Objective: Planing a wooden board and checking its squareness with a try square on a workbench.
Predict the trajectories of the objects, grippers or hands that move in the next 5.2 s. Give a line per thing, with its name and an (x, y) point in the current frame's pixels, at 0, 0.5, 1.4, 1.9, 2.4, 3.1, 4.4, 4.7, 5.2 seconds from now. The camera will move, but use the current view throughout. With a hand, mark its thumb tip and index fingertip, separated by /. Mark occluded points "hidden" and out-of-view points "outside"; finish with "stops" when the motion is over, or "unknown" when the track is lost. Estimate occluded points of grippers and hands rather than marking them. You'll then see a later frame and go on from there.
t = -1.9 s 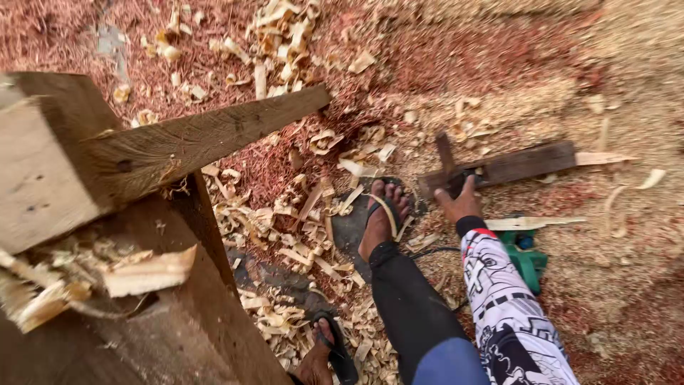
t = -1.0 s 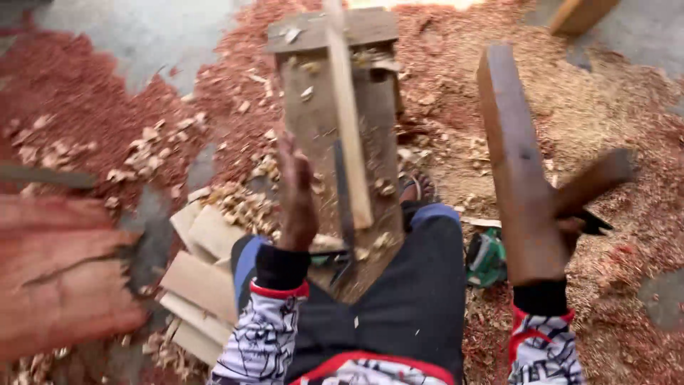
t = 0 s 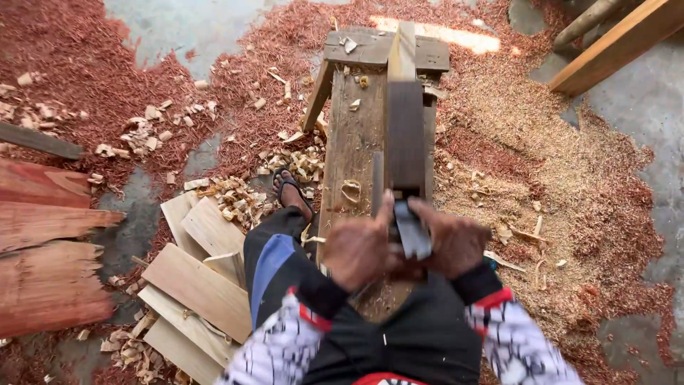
dark wooden hand plane: (405, 171) (398, 8) (406, 199) (402, 29) (403, 13) (402, 211) (391, 95) (402, 222) (397, 53)
left hand: (411, 259)/(384, 190) (411, 64)/(383, 13) (406, 279)/(383, 217) (411, 94)/(375, 64) (409, 54)/(373, 27) (393, 293)/(380, 235) (385, 143)/(370, 108) (388, 291)/(379, 245) (390, 88)/(379, 59)
right hand: (392, 246)/(413, 202) (386, 47)/(405, 13) (388, 271)/(410, 222) (390, 77)/(407, 47) (386, 39)/(406, 12) (393, 288)/(406, 242) (381, 147)/(396, 117) (387, 293)/(404, 245) (384, 90)/(400, 66)

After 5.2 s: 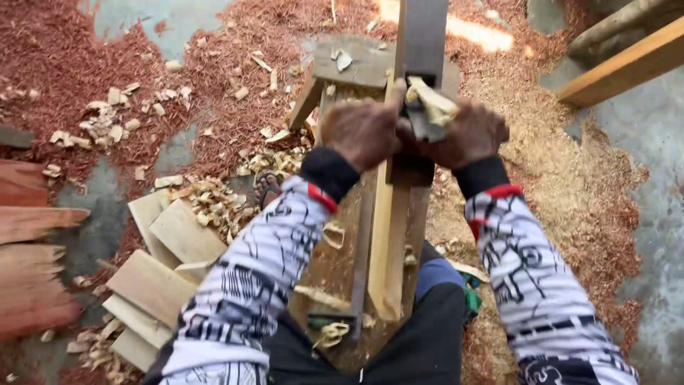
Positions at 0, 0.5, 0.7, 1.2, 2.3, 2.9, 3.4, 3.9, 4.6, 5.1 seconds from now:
dark wooden hand plane: (419, 73) (413, 48) (406, 135) (389, 275) (406, 195) (428, 340) (425, 362) (448, 339) stops
long pale wooden board: (392, 201) (392, 201) (392, 201) (392, 201) (392, 201) (392, 201) (392, 201) (404, 223) (421, 361) outside
metal try square with black handle: (359, 283) (359, 283) (359, 283) (359, 283) (359, 283) (365, 249) (354, 251) (353, 232) (250, 220) (334, 161)
left hand: (406, 122)/(397, 82) (391, 92)/(381, 98) (387, 185)/(373, 180) (361, 346)/(356, 336) (327, 278)/(368, 211) (345, 322)/(344, 310) (348, 315)/(329, 284) (330, 269)/(331, 259) (234, 258)/(252, 258) (300, 187)/(300, 185)
right hand: (398, 124)/(421, 93) (407, 103)/(436, 30) (397, 189)/(414, 154) (376, 348)/(397, 295) (394, 247)/(411, 211) outside/(440, 342) (438, 384)/(436, 339) (362, 289)/(402, 274) (423, 340)/(434, 342) outside

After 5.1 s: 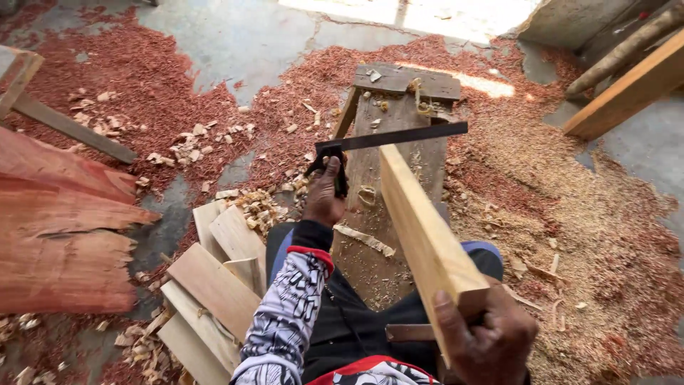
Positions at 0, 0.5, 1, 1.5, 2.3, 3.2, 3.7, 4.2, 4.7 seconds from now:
dark wooden hand plane: (422, 333) (422, 333) (422, 333) (422, 333) (422, 333) (422, 333) (422, 333) (422, 333) (446, 249)
long pale wooden board: (421, 230) (431, 198) (454, 169) (466, 169) (470, 198) (471, 189) (427, 144) (416, 137) (422, 110)
metal try square with black handle: (358, 142) (395, 141) (405, 143) (416, 149) (428, 167) (455, 210) (432, 194) (334, 169) (381, 236)
left hand: (334, 160)/(334, 161) (374, 157)/(371, 151) (379, 159)/(381, 152) (387, 167)/(389, 157) (393, 194)/(391, 179) (412, 233)/(411, 218) (403, 208)/(402, 203) (324, 198)/(322, 192) (358, 273)/(365, 265)
right hand: (447, 288)/(467, 287) (426, 285)/(447, 260) (427, 264)/(449, 244) (430, 254)/(450, 235) (423, 258)/(440, 237) (426, 254)/(439, 236) (402, 228)/(418, 231) (393, 248)/(410, 232) (445, 336)/(448, 288)

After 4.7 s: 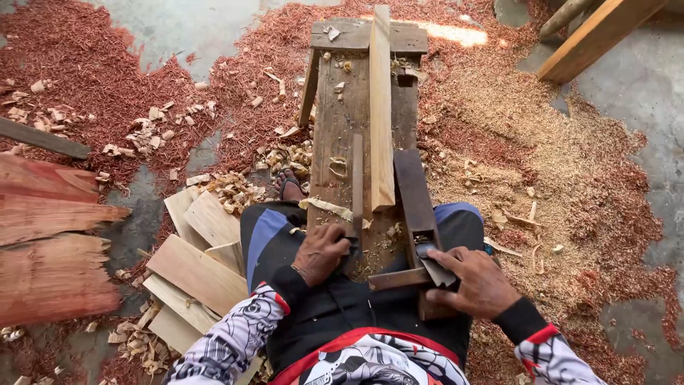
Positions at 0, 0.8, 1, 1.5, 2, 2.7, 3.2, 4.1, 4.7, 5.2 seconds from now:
dark wooden hand plane: (420, 225) (389, 161) (380, 181) (364, 100) (370, 168) (373, 132) (370, 68) (365, 144) (366, 50) (369, 185)
metal try square with black handle: (357, 209) (334, 160) stops
left hand: (338, 247)/(345, 239) (395, 261)/(364, 178) (400, 284)/(363, 200) (373, 160)/(352, 124) (373, 258)/(362, 208) (378, 227)/(366, 179) (374, 114)/(363, 101) (377, 220)/(354, 165) (382, 109)/(359, 55) (375, 281)/(363, 232)
right hand: (430, 299)/(430, 251) (368, 228)/(392, 185) (368, 257)/(390, 210) (377, 168)/(379, 132) (374, 253)/(388, 217) (377, 221)/(394, 190) (378, 110)/(391, 88) (366, 211)/(381, 180) (373, 92)/(381, 74) (370, 271)/(388, 233)

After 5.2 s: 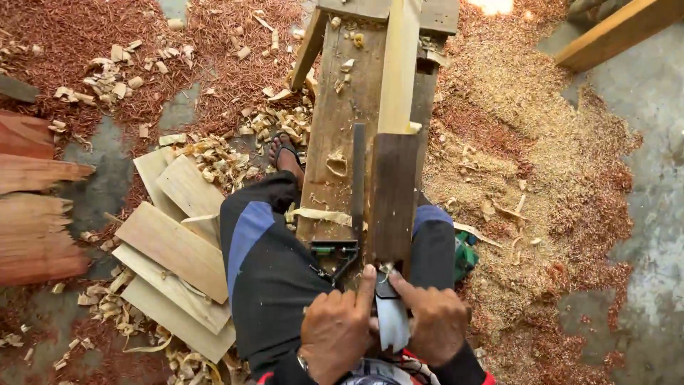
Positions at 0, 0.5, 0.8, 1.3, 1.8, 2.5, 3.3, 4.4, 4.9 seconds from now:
dark wooden hand plane: (390, 241) (412, 34) (393, 213) outside (392, 201) outside outside (409, 324) (433, 301)
metal try square with black handle: (357, 209) (357, 209) (357, 209) (357, 209) (357, 209) (357, 209) (357, 209) (341, 234) (345, 222)
left hand: (373, 315)/(367, 261) (400, 92)/(386, 66) (375, 303)/(373, 247) (399, 69)/(385, 45) (372, 288)/(369, 235) (399, 31)/(380, 31) (401, 46)/(384, 31) (317, 238)/(325, 216) (321, 245)/(324, 225)
right hand: (372, 313)/(395, 269) (402, 95)/(418, 67) (380, 301)/(399, 255) (393, 49)/(415, 25) (372, 286)/(394, 241) (411, 36)/(427, 29) (398, 67)/(424, 33) (413, 349)/(428, 286) (441, 271)/(453, 245)

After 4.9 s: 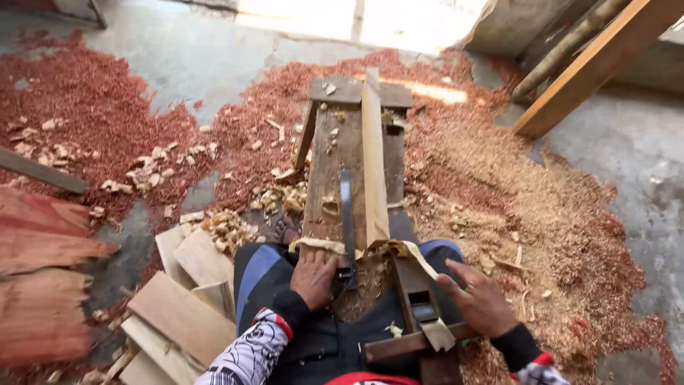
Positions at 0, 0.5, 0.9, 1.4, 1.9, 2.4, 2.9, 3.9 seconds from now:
long pale wooden board: (374, 155) (377, 159) (382, 167) (371, 215) (369, 211) (359, 209) (356, 201) (380, 162)
metal try square with black handle: (348, 241) (293, 235) (199, 165) (337, 147) (341, 149) (343, 149) (351, 163) (384, 184)
left hand: (331, 282)/(332, 263) (309, 249)/(304, 239) (190, 197)/(198, 186) (314, 162)/(315, 164) (323, 165)/(321, 161) (322, 169)/(318, 162) (330, 187)/(326, 177) (371, 209)/(373, 205)
right hand: (441, 279)/(450, 262) (365, 253)/(386, 244) (375, 240)/(394, 255) (394, 269)/(406, 269) (371, 274)/(388, 250) (356, 269)/(376, 247) (350, 258)/(366, 239) (368, 250)/(384, 248)

